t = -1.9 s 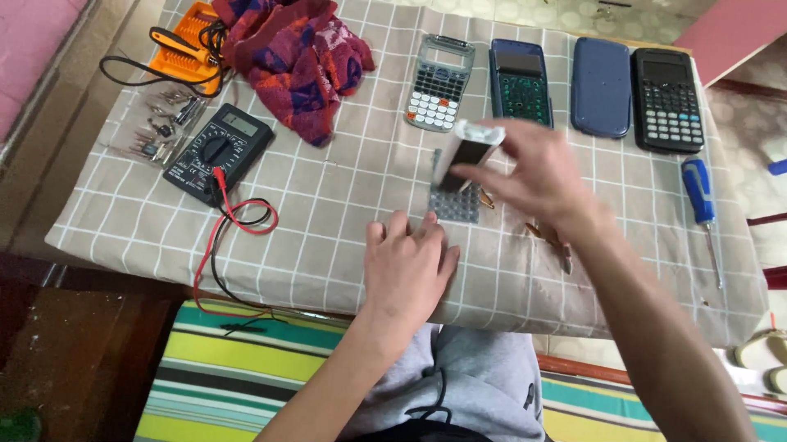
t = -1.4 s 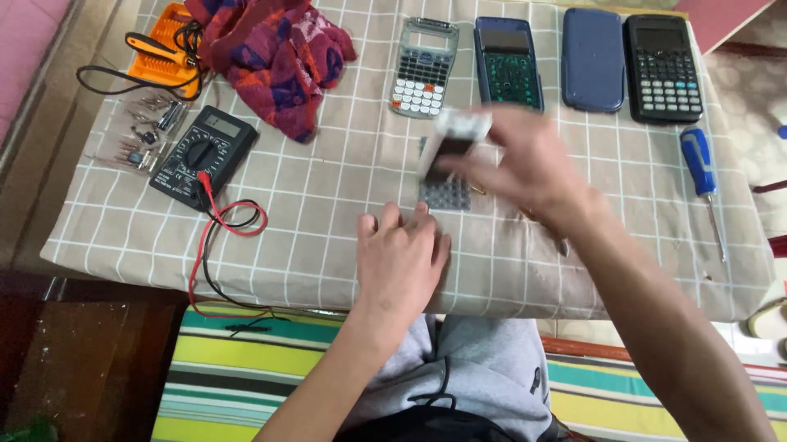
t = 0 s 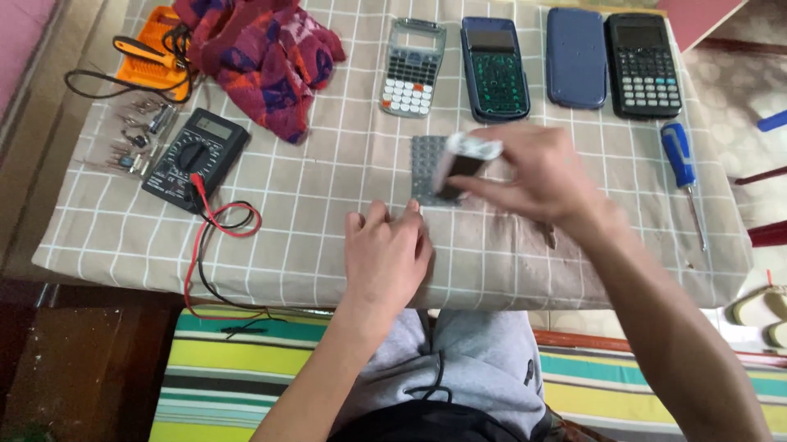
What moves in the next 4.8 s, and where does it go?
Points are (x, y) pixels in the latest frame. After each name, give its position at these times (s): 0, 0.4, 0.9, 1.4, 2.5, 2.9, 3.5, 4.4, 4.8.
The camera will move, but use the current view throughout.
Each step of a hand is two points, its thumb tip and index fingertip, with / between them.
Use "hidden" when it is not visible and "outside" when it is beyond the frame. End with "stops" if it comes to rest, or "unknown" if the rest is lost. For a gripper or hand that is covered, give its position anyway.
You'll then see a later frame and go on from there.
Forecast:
white and black cleaning brush: (462, 165) (492, 111) (463, 135) (488, 95) (486, 104) (481, 137) (457, 117) (446, 104) (494, 98)
right hand: (460, 179)/(471, 146) (485, 124)/(501, 97) (461, 159)/(470, 115) (474, 114)/(497, 81) (478, 124)/(497, 87) (476, 158)/(491, 121) (449, 135)/(467, 99) (441, 121)/(452, 92) (482, 118)/(497, 84)

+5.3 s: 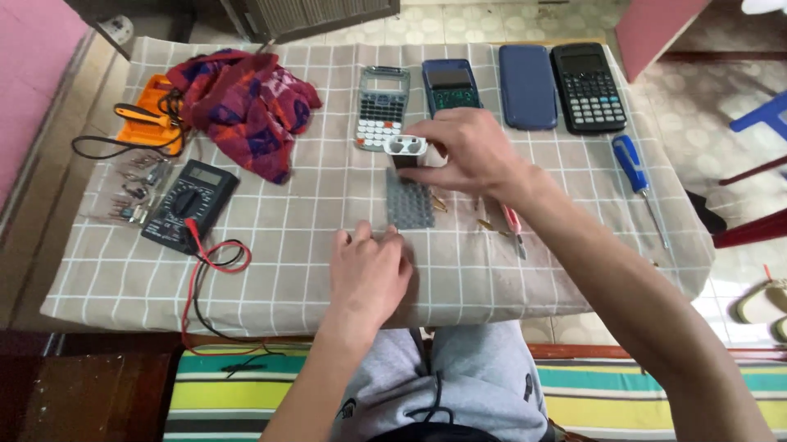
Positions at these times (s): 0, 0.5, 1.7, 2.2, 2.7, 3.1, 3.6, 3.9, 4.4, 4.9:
white and black cleaning brush: (409, 155) (428, 189) (431, 217) (406, 248) (432, 255) (464, 285) (614, 267) (588, 240) (582, 232) (582, 232)
gray rubber keypad membrane: (409, 199) (409, 199) (404, 206) (406, 190) (407, 193) (408, 191) (408, 200) (407, 198) (410, 197) (422, 273)
left hand: (404, 257)/(396, 247) (408, 256)/(399, 250) (386, 195)/(370, 205) (374, 199)/(361, 208) (383, 204)/(370, 206) (388, 206)/(377, 209) (375, 209)/(365, 216) (398, 246)/(394, 228) (396, 216)/(395, 234) (412, 242)/(404, 235)
right hand: (402, 170)/(401, 139) (417, 207)/(429, 171) (414, 221)/(423, 184) (417, 245)/(405, 216) (446, 253)/(435, 211) (464, 265)/(442, 241) (591, 248)/(596, 237) (588, 226)/(612, 220) (444, 223)/(450, 216) (453, 233)/(445, 231)

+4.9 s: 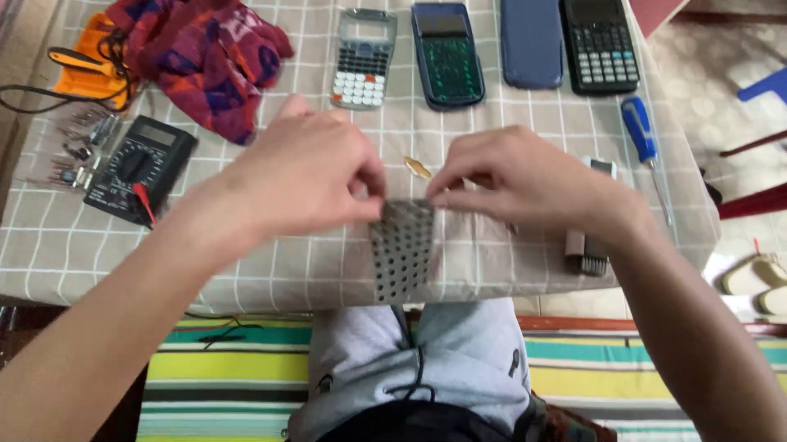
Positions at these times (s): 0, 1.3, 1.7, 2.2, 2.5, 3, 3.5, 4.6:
white and black cleaning brush: (592, 227) (394, 212) (379, 183) (358, 195) (362, 169) (400, 209) (455, 210) (400, 230)
gray rubber keypad membrane: (402, 249) (378, 229) stops
left hand: (388, 216)/(380, 209) (388, 342)/(351, 265) (382, 332)/(349, 260) (369, 313)/(347, 259) (366, 312)/(348, 261) (361, 307)/(352, 263) (352, 304)/(353, 261) (357, 276)/(340, 258)
right hand: (434, 207)/(427, 204) (388, 249)/(411, 196) (371, 211)/(392, 174) (346, 219)/(365, 199) (361, 196)/(387, 169) (375, 225)/(402, 216) (437, 226)/(466, 218) (389, 248)/(417, 207)

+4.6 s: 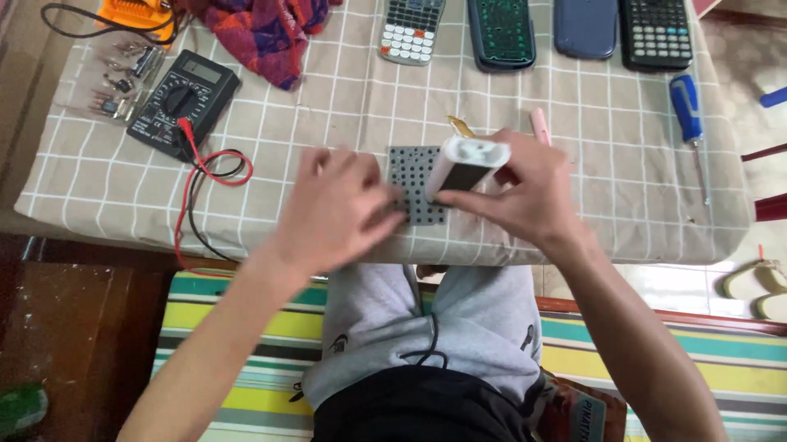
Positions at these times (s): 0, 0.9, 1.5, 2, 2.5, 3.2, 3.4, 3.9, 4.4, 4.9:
white and black cleaning brush: (462, 168) (454, 178) (443, 179) (460, 187) (429, 231) (498, 228) (608, 158) (620, 163) stops
gray rubber keypad membrane: (417, 185) (417, 182) (415, 181) (417, 172) (414, 161) (414, 158) (415, 160) (459, 144) (502, 142) (511, 25)
left hand: (402, 220)/(385, 201) (411, 152)/(403, 149) (408, 145)/(401, 149) (401, 135)/(394, 150) (403, 126)/(397, 140) (404, 125)/(404, 125) (404, 127)/(406, 125) (458, 125)/(452, 134) (497, 118)/(490, 125) outside
right hand: (439, 194)/(472, 153) (437, 198)/(447, 155) (420, 189)/(420, 150) (431, 198)/(435, 165) (446, 218)/(426, 205) (496, 250)/(494, 207) (608, 178)/(625, 144) (588, 147)/(589, 114) (548, 125)/(547, 118) outside

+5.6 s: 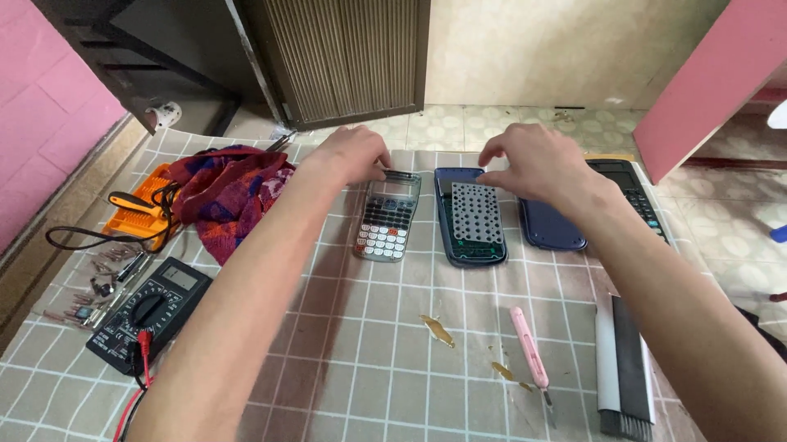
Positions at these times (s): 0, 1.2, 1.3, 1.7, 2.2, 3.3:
silver calculator faceplate with keys: (387, 215) (377, 317) (372, 342) (363, 352) stops
small dark solar panel strip: hidden (378, 256) (376, 276) (367, 285) (363, 279) (435, 292)
left hand: (381, 178)/(388, 173) (366, 267)/(368, 252) (365, 284)/(367, 271) (364, 297)/(360, 279) stops
right hand: (482, 180)/(482, 165) (393, 263)/(393, 252) (383, 281)/(390, 270) (368, 288)/(367, 276) (362, 289)/(357, 285) (419, 292)/(424, 277)

